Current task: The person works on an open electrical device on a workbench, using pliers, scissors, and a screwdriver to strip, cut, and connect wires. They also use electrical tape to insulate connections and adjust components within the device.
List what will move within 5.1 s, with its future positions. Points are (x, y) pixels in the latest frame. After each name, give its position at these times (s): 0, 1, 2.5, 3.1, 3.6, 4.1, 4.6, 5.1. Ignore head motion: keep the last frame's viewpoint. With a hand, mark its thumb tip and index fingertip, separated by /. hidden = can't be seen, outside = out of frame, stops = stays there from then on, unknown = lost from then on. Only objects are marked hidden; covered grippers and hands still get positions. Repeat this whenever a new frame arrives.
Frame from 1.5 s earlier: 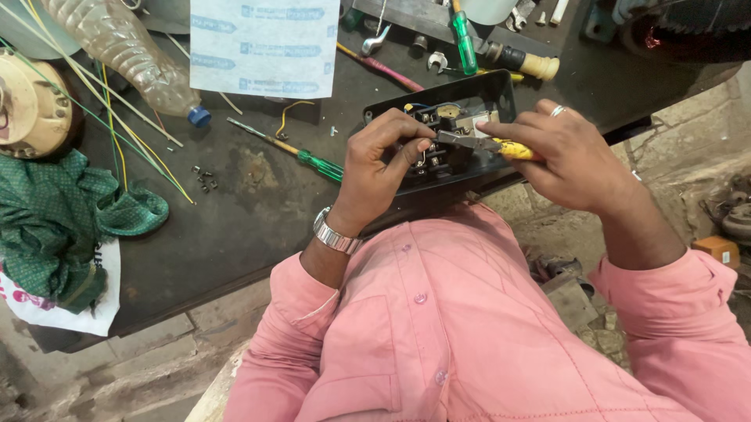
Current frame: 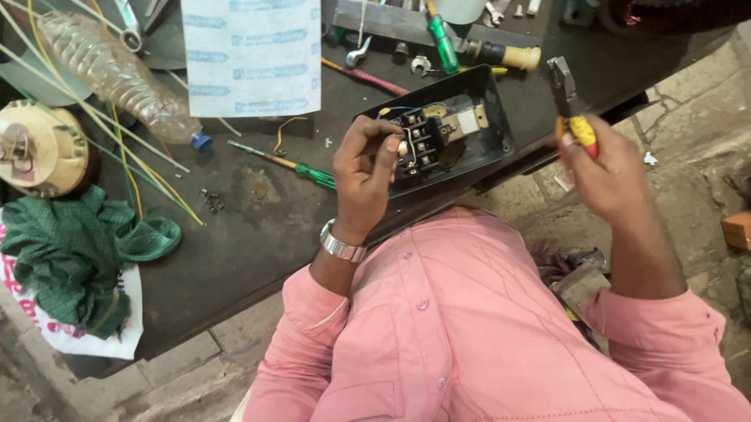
red and yellow handled pliers: (574, 121) (594, 108) (582, 87) (583, 88) (583, 89) (585, 86) stops
left hand: (395, 139)/(398, 135) (375, 164)/(371, 161) (393, 175)/(395, 165) (392, 176)/(392, 170) (388, 169)/(390, 160) (394, 174)/(398, 172) (395, 168)/(391, 161) (399, 168)/(391, 166)
right hand: (565, 138)/(560, 128) (598, 135)/(608, 80) (586, 109)/(595, 70) (589, 111)/(597, 71) (586, 109)/(598, 71) (590, 109)/(599, 68) stops

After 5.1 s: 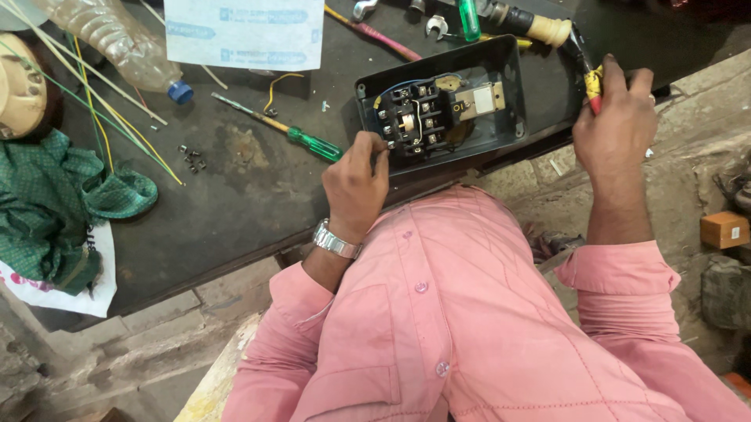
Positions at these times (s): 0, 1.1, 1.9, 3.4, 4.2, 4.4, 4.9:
open black electrical starter box: (441, 103) (413, 113) (398, 120) (387, 134) (405, 123) stops
left hand: (386, 149)/(377, 146) (376, 165)/(381, 159) (372, 166)/(377, 161) (377, 158)/(374, 140) (398, 146)/(376, 80) (403, 149)/(373, 75) (407, 151)/(374, 83)
right hand: (595, 107)/(610, 63) (409, 87)/(389, 58) (379, 108)/(359, 74) (395, 120)/(375, 86) (426, 157)/(392, 89) (421, 157)/(390, 88) (413, 159)/(388, 89)

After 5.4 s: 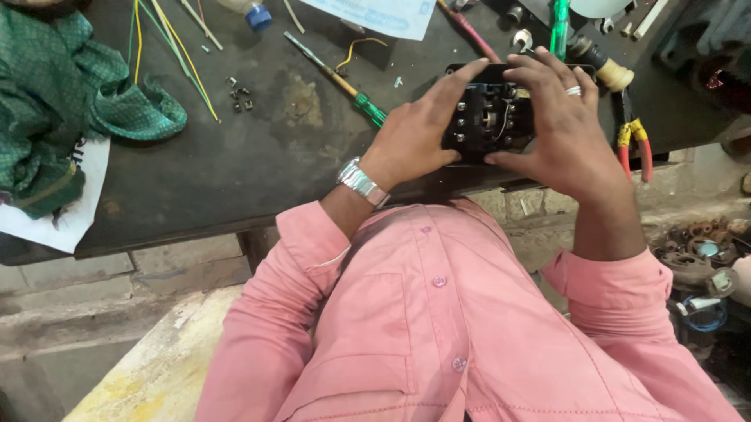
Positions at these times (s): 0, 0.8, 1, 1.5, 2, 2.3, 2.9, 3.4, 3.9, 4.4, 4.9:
roll of black electrical tape: hidden hidden hidden hidden hidden (537, 122) (518, 141) (513, 144) (493, 163) (475, 189) (383, 183)
left hand: (458, 157)/(479, 61) (477, 86)/(489, 76) (455, 37)/(460, 33) (464, 79)/(464, 62) (442, 99)/(467, 66) (516, 150)/(506, 82) (504, 162)/(509, 121) (495, 158)/(503, 139) (478, 173)/(477, 165) (454, 203)/(452, 194) (363, 188)/(356, 184)
right hand: (493, 160)/(511, 73) (540, 145)/(580, 85) (566, 118)/(602, 62) outside unknown

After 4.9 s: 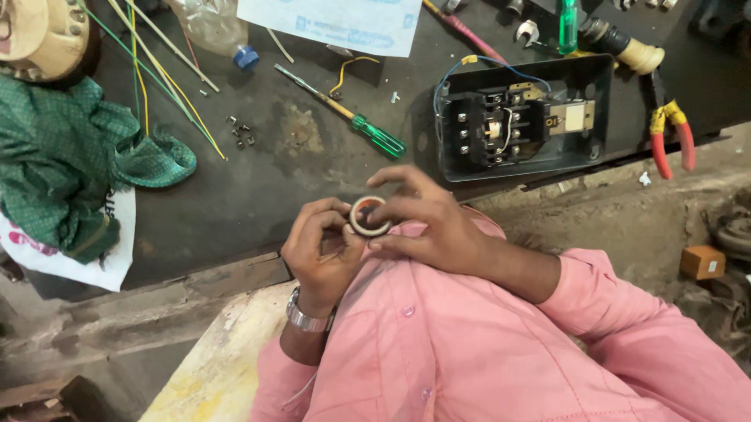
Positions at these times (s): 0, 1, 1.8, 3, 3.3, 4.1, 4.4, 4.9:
roll of black electrical tape: (370, 217) (362, 188) (445, 214) (404, 212) (383, 221) (373, 197) (387, 166) (373, 121)
large metal scissors: hidden hidden hidden hidden hidden hidden outside (405, 139)
left hand: (352, 221)/(343, 219) (340, 194)/(338, 190) (394, 206)/(394, 199) (382, 225)/(381, 224) (366, 235)/(364, 235) (374, 206)/(370, 204) (376, 180)/(373, 176) (369, 134)/(367, 133)
right hand: (377, 246)/(371, 212) (364, 211)/(362, 185) (472, 226)/(456, 223) outside outside outside outside (403, 179)/(424, 149)

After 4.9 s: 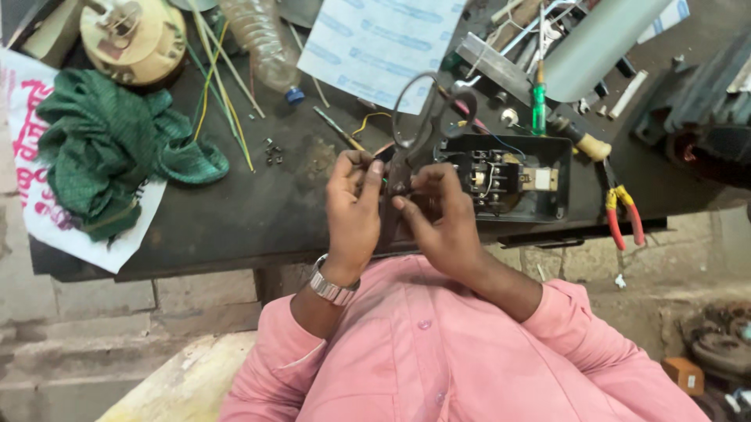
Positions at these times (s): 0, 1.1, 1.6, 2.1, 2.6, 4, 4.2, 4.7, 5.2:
roll of black electrical tape: (384, 152) hidden (327, 140) (345, 139) hidden (306, 171) stops
large metal scissors: (405, 170) (385, 240) (410, 246) (406, 258) (415, 253) (312, 218) (264, 194) (227, 167) (228, 169)
left hand: (379, 160)/(377, 161) (328, 188)/(318, 190) (303, 152)/(299, 155) (345, 157)/(344, 160) (361, 184)/(357, 187) (270, 189)/(270, 190) (244, 183)/(244, 183) (215, 166)/(215, 168) (219, 170)/(221, 171)
right hand: (399, 201)/(419, 179) (421, 253)/(420, 227) (457, 278)/(410, 263) (461, 258)/(407, 285) (463, 245)/(408, 284) (355, 232)/(354, 256) (324, 211)/(329, 242) (284, 204)/(297, 219) (273, 212)/(293, 224)

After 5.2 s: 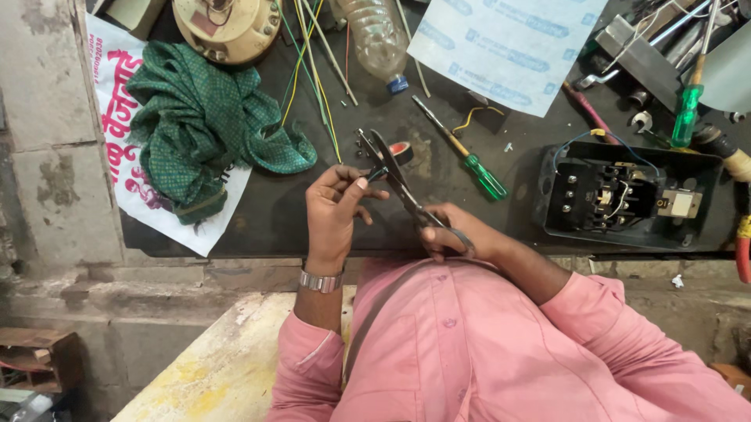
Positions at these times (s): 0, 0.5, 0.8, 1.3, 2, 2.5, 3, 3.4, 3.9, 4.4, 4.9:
open black electrical starter box: (631, 198) (631, 198) (631, 198) (631, 198) (631, 198) (631, 198) (631, 198) (631, 198) (631, 198) (595, 194) (592, 198)
large metal scissors: (411, 203) (409, 207) (407, 212) (403, 209) (405, 204) (440, 177) (455, 145) stops
short strip of black tape: hidden hidden hidden hidden hidden (360, 185) (431, 213) (470, 244) (632, 177) (576, 143) (588, 146)
left hand: (363, 179)/(363, 180) (364, 184)/(364, 184) (363, 184)/(363, 184) (364, 184)/(364, 184) (366, 186)/(368, 186) (348, 189)/(353, 187) (417, 216)/(419, 212) (461, 243)/(460, 240) (554, 260)/(536, 212) (601, 222)/(537, 172) (561, 234)/(543, 197)
right hand: (424, 235)/(428, 240) (421, 240)/(427, 240) (416, 239)/(419, 240) (408, 244)/(425, 245) (406, 238)/(419, 241) (452, 224)/(464, 209) (452, 222)/(444, 196) (484, 247)/(480, 239) (645, 183)/(647, 174) (592, 146)/(587, 133) (608, 147)/(606, 134)

